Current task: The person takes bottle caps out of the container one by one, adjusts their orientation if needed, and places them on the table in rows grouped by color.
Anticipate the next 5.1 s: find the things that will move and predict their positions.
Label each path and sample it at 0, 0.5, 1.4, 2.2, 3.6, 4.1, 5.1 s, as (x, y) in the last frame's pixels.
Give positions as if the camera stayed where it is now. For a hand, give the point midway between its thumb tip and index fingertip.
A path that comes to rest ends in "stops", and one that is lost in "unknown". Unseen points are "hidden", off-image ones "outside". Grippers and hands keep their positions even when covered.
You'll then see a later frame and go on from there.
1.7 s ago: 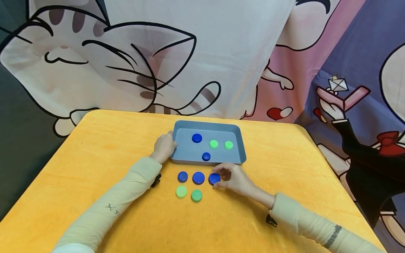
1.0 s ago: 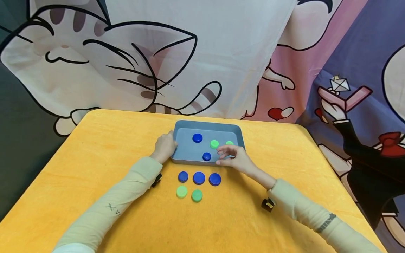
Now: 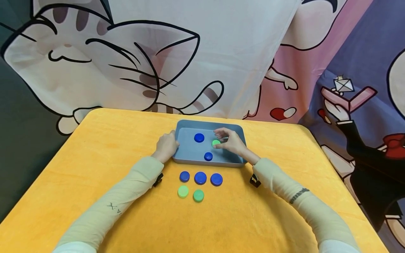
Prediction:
light green bottle cap: (216, 143) (216, 143) (217, 143) (217, 142) (223, 153) (222, 171) (217, 195)
right hand: (214, 139) (215, 141) (213, 144) (214, 142) (219, 155) (218, 173) (213, 200)

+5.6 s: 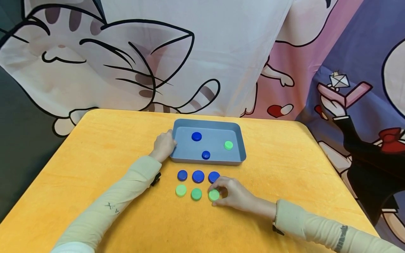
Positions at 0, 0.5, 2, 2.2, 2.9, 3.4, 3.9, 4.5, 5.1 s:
right hand: (210, 200) (209, 200) (205, 151) (204, 146) (205, 143) (205, 151) (203, 155) stops

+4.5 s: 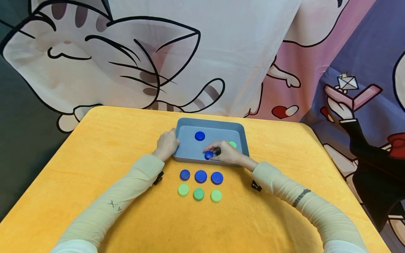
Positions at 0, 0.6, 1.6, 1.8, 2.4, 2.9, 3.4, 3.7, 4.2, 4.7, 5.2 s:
small blue bottle cap: (209, 155) (210, 153) (223, 155) (226, 158) (237, 171) (234, 176) (232, 180) stops
right hand: (206, 157) (207, 154) (220, 156) (223, 159) (233, 173) (231, 178) (228, 183) (228, 183) (228, 183) (229, 179) (230, 163)

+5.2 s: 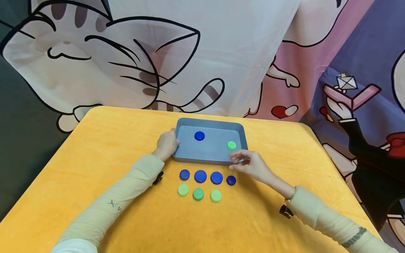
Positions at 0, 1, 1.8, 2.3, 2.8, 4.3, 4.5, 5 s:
light green bottle cap: (232, 145) (232, 145) (232, 145) (231, 146) (230, 145) (234, 171) (233, 180) (231, 197)
right hand: (230, 163) (230, 145) (228, 144) (229, 147) (228, 146) (230, 175) (229, 183) (228, 200)

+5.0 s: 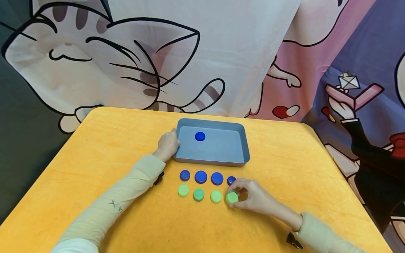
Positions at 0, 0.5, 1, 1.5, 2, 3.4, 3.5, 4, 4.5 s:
right hand: (229, 201) (229, 205) (228, 206) (226, 204) (225, 191) (212, 142) (210, 140) (206, 128) (198, 127)

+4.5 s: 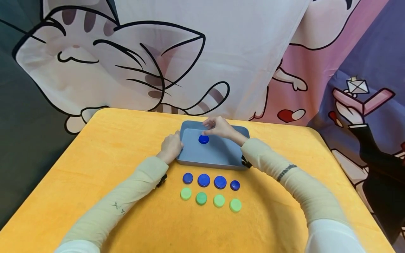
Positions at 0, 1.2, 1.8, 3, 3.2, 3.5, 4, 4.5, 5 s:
large blue bottle cap: (204, 139) (203, 139) (204, 137) (220, 130) (225, 136) (227, 143) (235, 155) (248, 173) (250, 186)
right hand: (202, 130) (200, 140) (201, 138) (217, 132) (222, 137) (223, 144) (231, 157) (245, 176) (246, 189)

